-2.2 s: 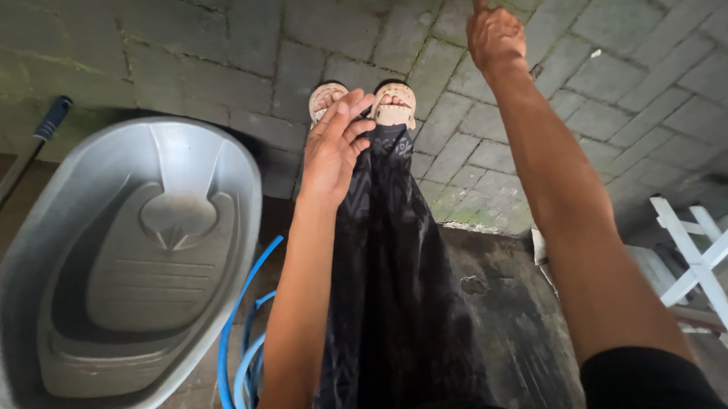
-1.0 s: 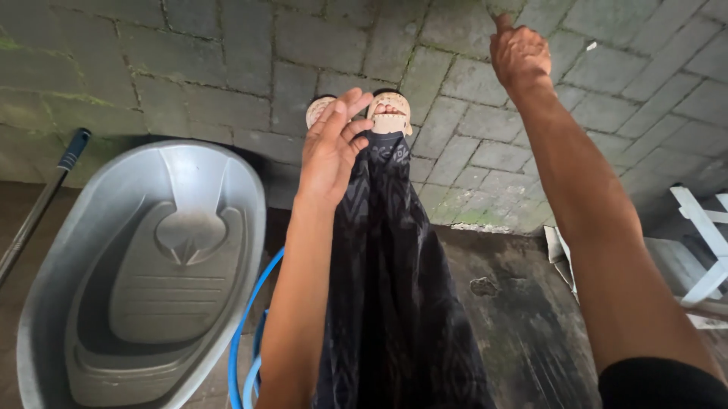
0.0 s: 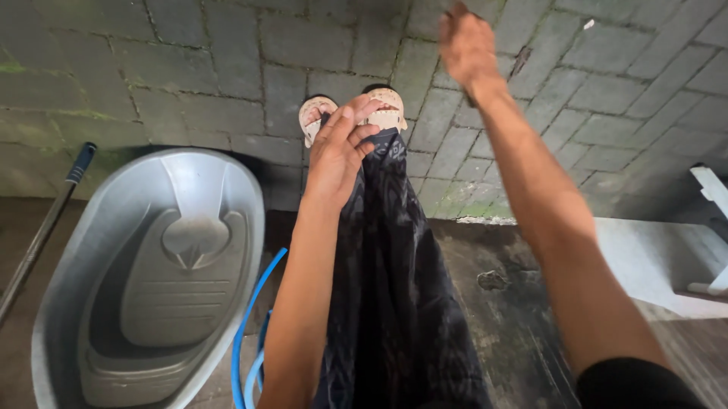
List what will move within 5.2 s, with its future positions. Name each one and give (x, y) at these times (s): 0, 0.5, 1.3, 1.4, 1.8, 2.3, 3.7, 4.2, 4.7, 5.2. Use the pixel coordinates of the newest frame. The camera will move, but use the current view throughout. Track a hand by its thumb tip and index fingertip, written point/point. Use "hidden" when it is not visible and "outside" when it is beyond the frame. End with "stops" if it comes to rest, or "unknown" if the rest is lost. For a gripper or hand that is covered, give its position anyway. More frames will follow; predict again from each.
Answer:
small metal hand hoe-rake with brown handle: (457, 9) (441, 45) (457, 46) (453, 48) (445, 57) (418, 45) (424, 41) (426, 53) (399, 51) (450, 63)
right hand: (442, 24)/(449, 19) outside/(427, 2) outside (449, 0)/(450, 3) (444, 2)/(444, 11) (417, 37)/(403, 54) (426, 72)/(433, 50) (431, 93)/(437, 73) (402, 89)/(408, 65) (448, 108)/(456, 87)

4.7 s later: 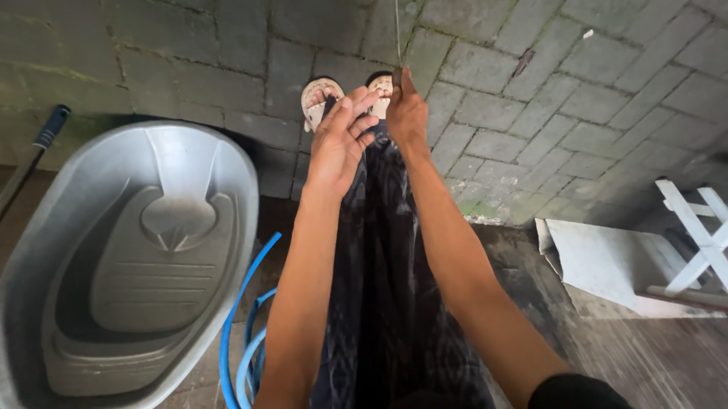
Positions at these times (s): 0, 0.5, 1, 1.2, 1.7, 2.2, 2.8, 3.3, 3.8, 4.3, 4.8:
small metal hand hoe-rake with brown handle: (398, 50) (446, 66) (420, 69) (416, 66) (405, 45) (365, 63) (340, 45) (334, 36) (348, 47) (361, 53) (342, 44)
left hand: (346, 101)/(365, 92) (344, 100)/(363, 90) (339, 100)/(358, 89) (345, 100)/(364, 88) (342, 102)/(362, 90) (323, 104)/(344, 91) (296, 121)/(319, 105) (292, 121)/(317, 104) (291, 120)/(316, 104) (281, 123)/(308, 106) (276, 127)/(302, 107)
right hand: (399, 88)/(406, 65) (442, 110)/(450, 90) (419, 117)/(428, 95) (415, 113)/(423, 91) (407, 80)/(414, 54) (382, 108)/(383, 82) (351, 64)/(347, 36) (337, 47)/(337, 25) (357, 61)/(356, 38) (372, 76)/(374, 57) (348, 55)/(350, 35)

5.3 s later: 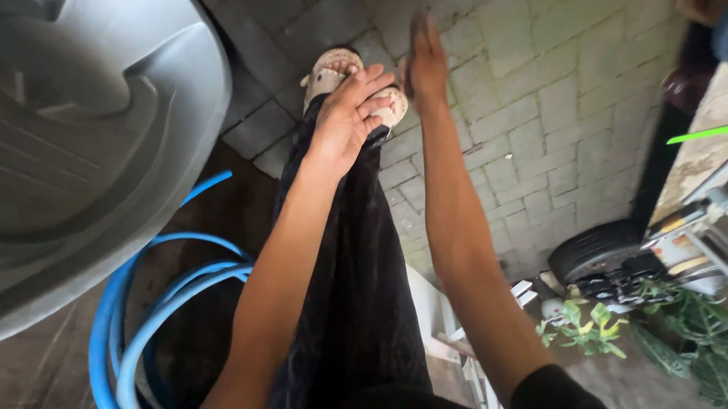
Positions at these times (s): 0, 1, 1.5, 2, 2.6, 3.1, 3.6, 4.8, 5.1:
small metal hand hoe-rake with brown handle: (416, 23) (447, 48) (398, 58) (419, 77) (432, 86) (424, 86) (475, 134) (560, 137) (525, 150)
left hand: (360, 75)/(381, 70) (361, 78)/(382, 73) (356, 79)/(376, 73) (348, 85)/(370, 76) (359, 87)/(378, 80) (366, 92)/(383, 85) (352, 106)/(366, 97) (103, 192)/(142, 170) (123, 200)/(196, 179)
right hand: (420, 31)/(421, 14) (446, 70)/(451, 54) (406, 79)/(415, 54) (419, 112)/(426, 91) (434, 133)/(439, 115) (420, 124)/(427, 105) (470, 158)/(463, 158) (574, 226)/(584, 198) (520, 227)/(523, 254)

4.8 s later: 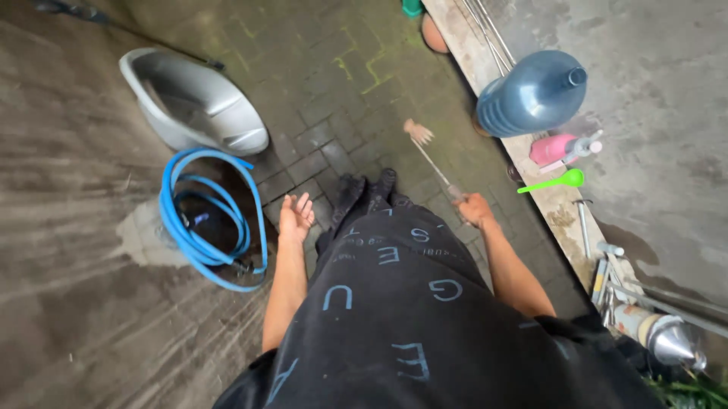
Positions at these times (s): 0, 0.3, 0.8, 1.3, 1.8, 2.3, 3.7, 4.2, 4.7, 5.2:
small metal hand hoe-rake with brown handle: (437, 170) (426, 171) (442, 142) (480, 172) (440, 180) (402, 151) (393, 146) (403, 159) (398, 161) (411, 131)
left hand: (286, 194)/(296, 193) (286, 203)/(309, 205) (335, 217)/(331, 211) (459, 266)/(467, 257) (449, 266)/(433, 238) (382, 176)/(369, 177) (387, 190)/(386, 186) stops
right hand: (453, 198)/(458, 196) (434, 199)/(442, 214) (444, 169)/(445, 181) (493, 201)/(496, 198) (457, 198)/(456, 198) (414, 161)/(413, 151) (398, 153)/(399, 144) (411, 172)/(412, 163) (408, 175)/(407, 165) (418, 139)/(416, 132)

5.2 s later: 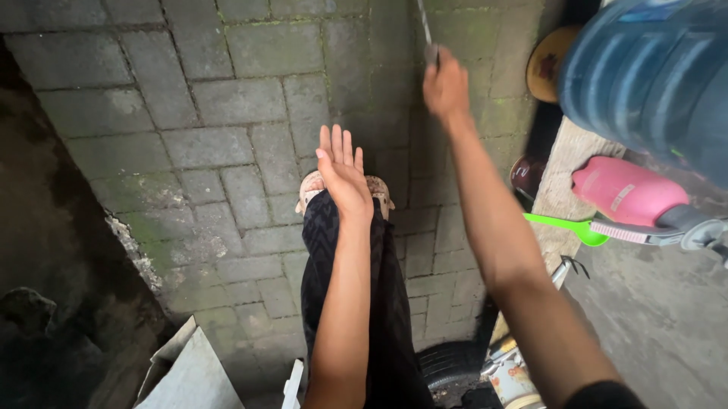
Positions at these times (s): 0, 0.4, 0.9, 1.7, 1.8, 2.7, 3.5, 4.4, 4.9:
small metal hand hoe-rake with brown handle: (428, 36) (384, 50) (438, 65) (433, 51) (432, 50) (415, 51) (400, 53) (389, 72) (371, 96)
left hand: (317, 152)/(325, 126) (316, 153)/(327, 126) (317, 152)/(331, 126) (319, 152)/(337, 124) (318, 153)/(338, 124) (315, 156)/(340, 126) (311, 157)/(337, 127) (310, 161)/(335, 130) (302, 168)/(324, 135)
right hand: (433, 65)/(437, 46) (390, 88)/(400, 63) (441, 105)/(445, 100) (432, 62)/(428, 53) (430, 57)/(427, 48) (422, 109)/(429, 60) (413, 102)/(414, 59) (387, 109)/(400, 78) (373, 138)/(384, 116)

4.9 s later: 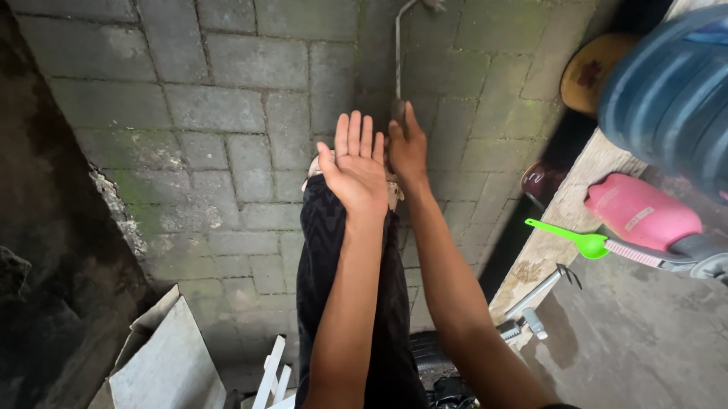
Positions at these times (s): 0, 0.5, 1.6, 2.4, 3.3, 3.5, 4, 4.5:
small metal hand hoe-rake with brown handle: (398, 77) (457, 67) (427, 99) (417, 71) (423, 71) (413, 78) (428, 74) (416, 82)
right hand: (394, 123)/(408, 101) (458, 126)/(474, 88) (439, 158)/(450, 127) (413, 95)/(425, 74) (421, 87)/(434, 67) (409, 98)/(421, 82) (427, 92)/(438, 73) (416, 104)/(423, 89)

